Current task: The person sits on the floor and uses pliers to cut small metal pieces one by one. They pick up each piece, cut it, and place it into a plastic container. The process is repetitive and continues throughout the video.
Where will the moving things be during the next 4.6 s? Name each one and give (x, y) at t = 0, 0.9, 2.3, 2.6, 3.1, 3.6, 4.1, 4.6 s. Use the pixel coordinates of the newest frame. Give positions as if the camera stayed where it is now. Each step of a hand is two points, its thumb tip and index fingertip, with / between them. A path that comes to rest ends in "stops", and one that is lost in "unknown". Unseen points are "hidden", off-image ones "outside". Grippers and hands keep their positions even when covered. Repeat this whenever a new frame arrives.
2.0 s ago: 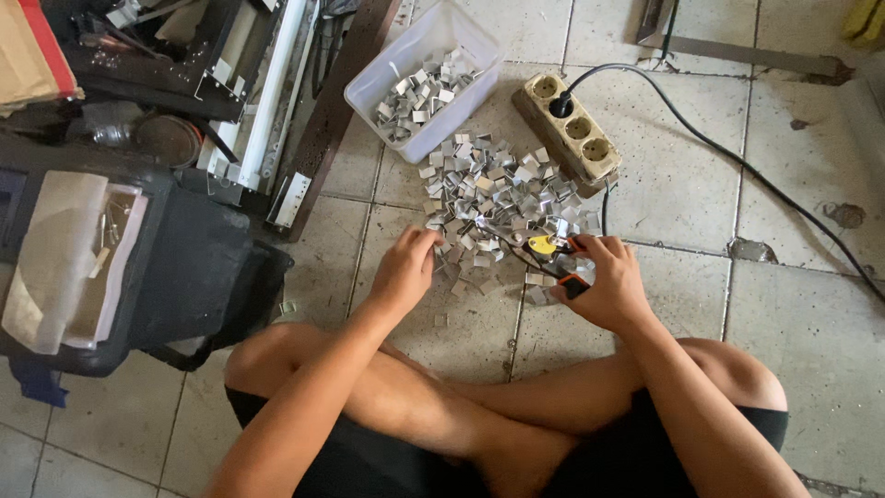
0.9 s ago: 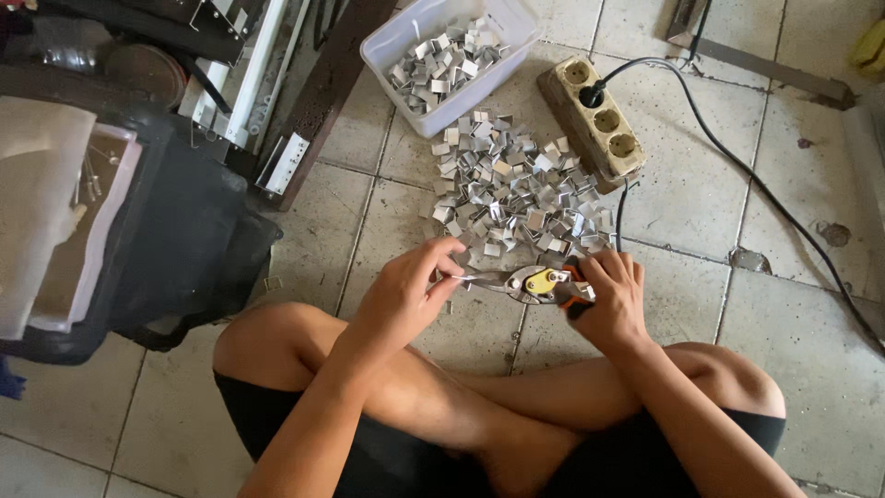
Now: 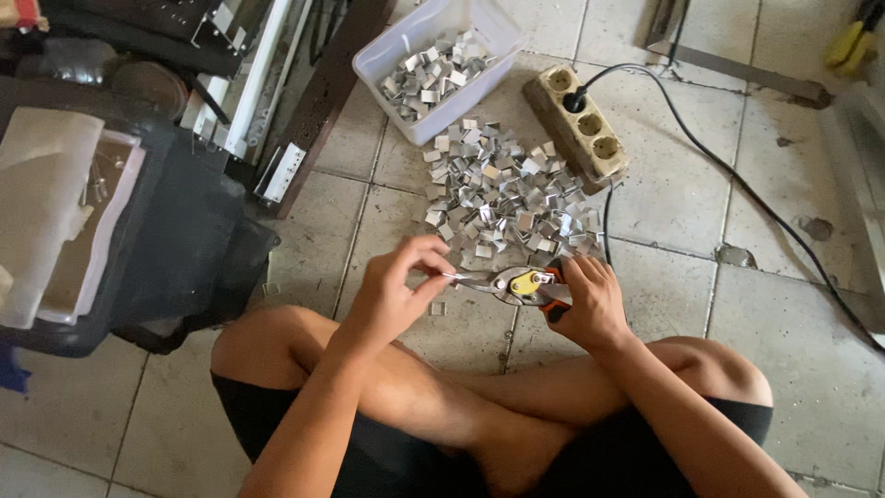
yellow and orange metal snips: (523, 285) (520, 289) (539, 256) (573, 235) (557, 237) (532, 266) (525, 279) (533, 278)
small metal piece: (451, 277) (459, 283) (443, 210) (410, 53) hidden hidden hidden hidden
small metal piece: hidden hidden hidden hidden (442, 260) (469, 257) (458, 266) (460, 266)
left hand: (447, 279)/(448, 250) (455, 281)/(453, 280) (439, 204)/(435, 208) (420, 45)/(424, 37) (423, 265)/(431, 268) (468, 265)/(470, 256) (459, 269)/(459, 264) (457, 263)/(459, 257)
right hand: (547, 299)/(561, 282) (548, 299)/(566, 291) (551, 288)/(575, 265) (561, 267)/(603, 259) (550, 276)/(582, 250) (543, 304)/(568, 259) (552, 304)/(561, 272) (556, 289)/(571, 278)

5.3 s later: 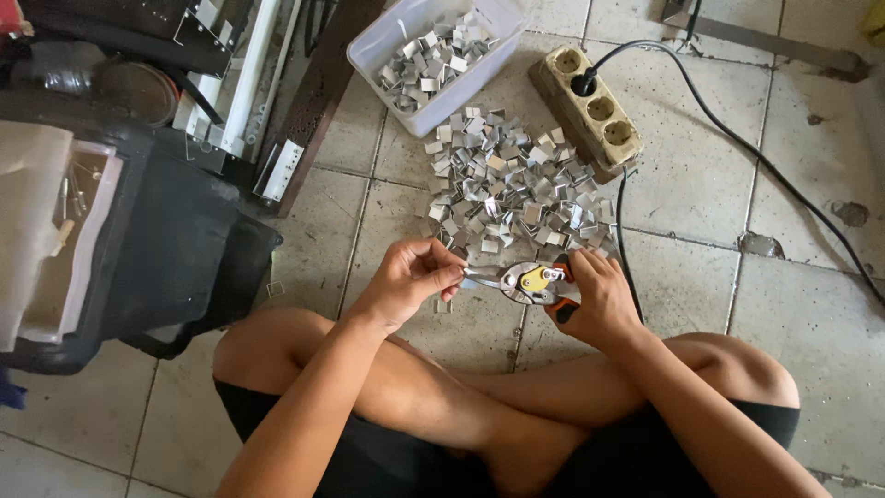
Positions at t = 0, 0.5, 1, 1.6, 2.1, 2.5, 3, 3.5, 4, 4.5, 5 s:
yellow and orange metal snips: (532, 282) (557, 242) (548, 238) (561, 232) (557, 232) (528, 275) (527, 288) (531, 288) (531, 289) (534, 283) (570, 233)
small metal piece: (465, 278) (452, 207) hidden hidden hidden hidden hidden hidden hidden hidden hidden
small metal piece: hidden hidden hidden (462, 274) (464, 277) (454, 275) (463, 285) (466, 290) (463, 284) (466, 282) (450, 231)
left hand: (463, 273)/(464, 270) (458, 219)/(452, 216) (431, 69)/(418, 33) (465, 287)/(456, 276) (465, 285)/(471, 279) (456, 273)/(461, 268) (455, 283)/(462, 286) (458, 286)/(459, 274) (459, 283)/(457, 273) (458, 283)/(455, 269) (443, 230)/(444, 225)
right hand: (553, 300)/(572, 282) (574, 276)/(584, 262) (565, 277)/(586, 250) (566, 281)/(595, 244) (564, 284)/(596, 247) (543, 316)/(567, 263) (543, 315)/(568, 288) (543, 322)/(563, 278) (542, 311)/(570, 289) (566, 297)/(581, 291) (571, 281)/(598, 265)

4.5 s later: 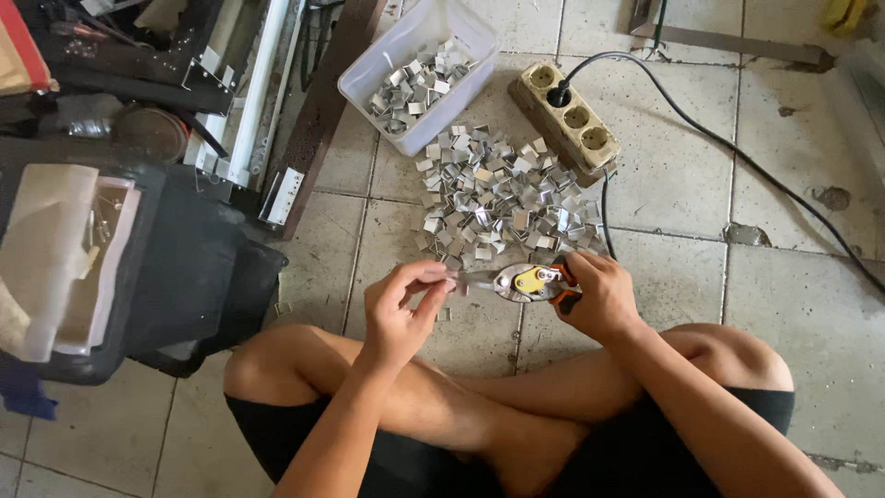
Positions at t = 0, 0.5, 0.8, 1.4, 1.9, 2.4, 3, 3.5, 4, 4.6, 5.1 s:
yellow and orange metal snips: (527, 282) (559, 232) (545, 241) (547, 233) (529, 248) (527, 263) (528, 266) (529, 266) (535, 269) (533, 275) (537, 255)
small metal piece: (455, 279) (441, 236) (401, 72) hidden hidden hidden hidden hidden hidden hidden hidden
small metal piece: hidden hidden hidden (454, 232) (446, 240) (441, 236) (449, 248) (456, 257) (461, 261) (465, 265) (462, 235)
left hand: (448, 281)/(444, 268) (434, 236)/(435, 231) (399, 80)/(393, 73) (446, 240)/(449, 227) (445, 247)/(447, 228) (435, 243)/(437, 237) (443, 248)/(451, 245) (450, 256)/(457, 254) (452, 259)/(461, 257) (457, 261)/(466, 259) (456, 240)/(465, 238)
right hand: (559, 293)/(572, 286) (564, 279)/(589, 262) (550, 284)/(578, 263) (568, 281)/(588, 222) (547, 291)/(561, 274) (539, 295)/(546, 264) (543, 291)/(557, 259) (547, 288)/(561, 251) (542, 281)/(564, 259) (539, 290)/(560, 271) (549, 278)/(570, 257)

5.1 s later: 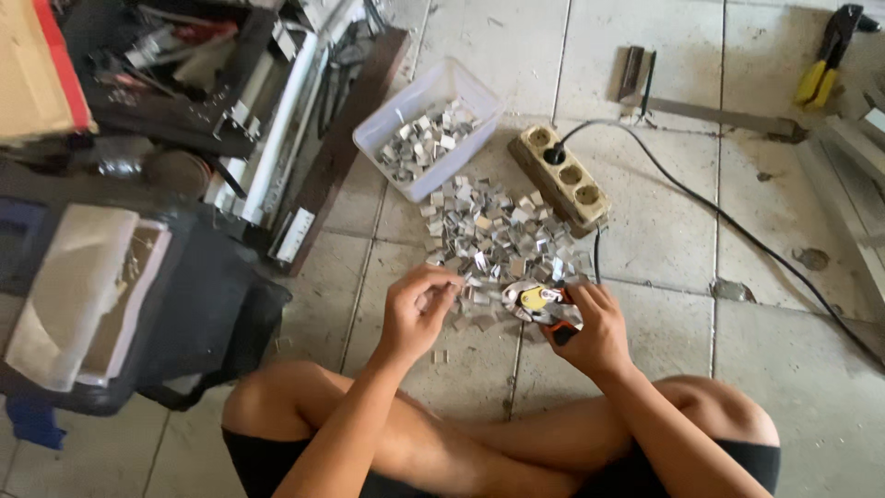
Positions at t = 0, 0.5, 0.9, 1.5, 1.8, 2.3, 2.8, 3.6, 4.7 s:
yellow and orange metal snips: (532, 302) (568, 263) (550, 272) (519, 307) (516, 313) (522, 315) (520, 315) (558, 271) (550, 270)
small metal piece: hidden hidden hidden (455, 311) (456, 313) (460, 315) (458, 317) (412, 132) hidden
left hand: (456, 286)/(465, 284) (415, 149)/(396, 129) (409, 284)/(414, 269) (450, 308)/(449, 311) (453, 306)/(450, 313) (455, 306)/(454, 311) (451, 307)/(447, 314) (407, 132)/(408, 127) (484, 261)/(482, 264)
right hand: (543, 325)/(563, 305) (561, 299)/(602, 260) (550, 311)/(574, 276) (542, 339)/(555, 286) (535, 341)/(550, 297) (553, 326)/(563, 318) (546, 330)/(555, 317) (562, 312)/(586, 280) (557, 313)/(578, 280)

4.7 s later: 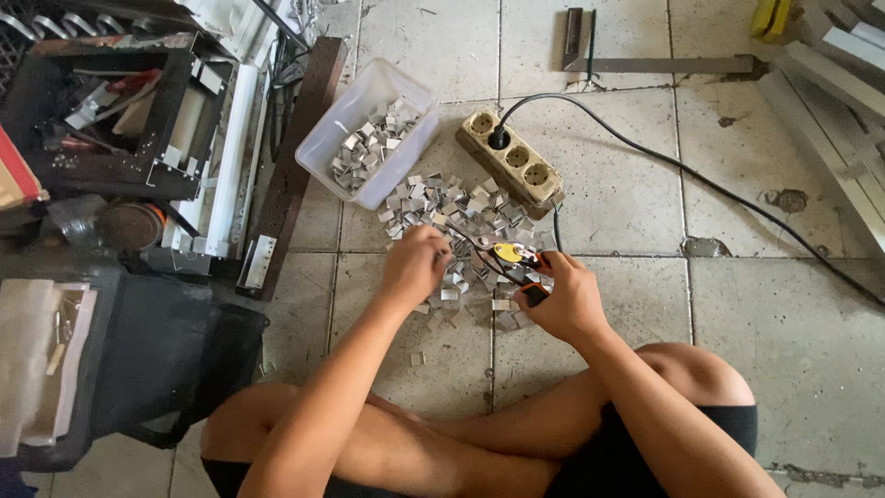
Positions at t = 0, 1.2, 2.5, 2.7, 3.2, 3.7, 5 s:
yellow and orange metal snips: (507, 256) (503, 274) (485, 300) (486, 301) (493, 288) (491, 290) (497, 268)
small metal piece: hidden (387, 276) (413, 308) (414, 310) (409, 294) (411, 291) hidden
left hand: (446, 256)/(445, 259) (389, 282)/(385, 277) (408, 299)/(411, 306) (408, 302)/(409, 310) (402, 291)/(402, 303) (413, 298)/(416, 290) (375, 244)/(373, 239)
right hand: (521, 298)/(538, 261) (518, 313)/(533, 272) (501, 323)/(515, 285) (506, 315)/(517, 296) (510, 312)/(521, 283) (511, 313)/(521, 283) (517, 304)/(529, 272)

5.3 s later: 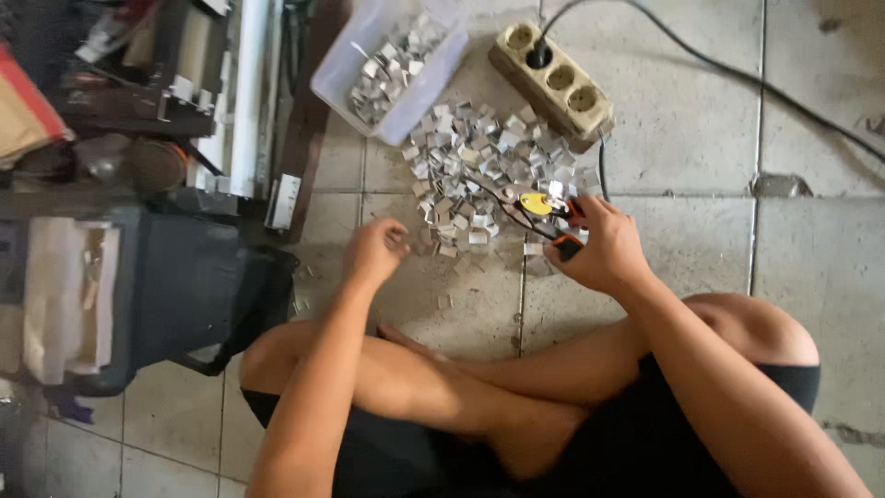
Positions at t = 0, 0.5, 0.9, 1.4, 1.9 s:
yellow and orange metal snips: (535, 208) (531, 221) (512, 254) (519, 255) (520, 253)
left hand: (406, 250)/(405, 235) (420, 260)/(420, 257) (422, 258)/(423, 257) (411, 261)/(409, 257) (408, 266)/(407, 264)
right hand: (549, 251)/(567, 217) (554, 265)/(566, 222) (545, 299)/(549, 242) (540, 271)/(555, 261) (544, 279)/(553, 253)

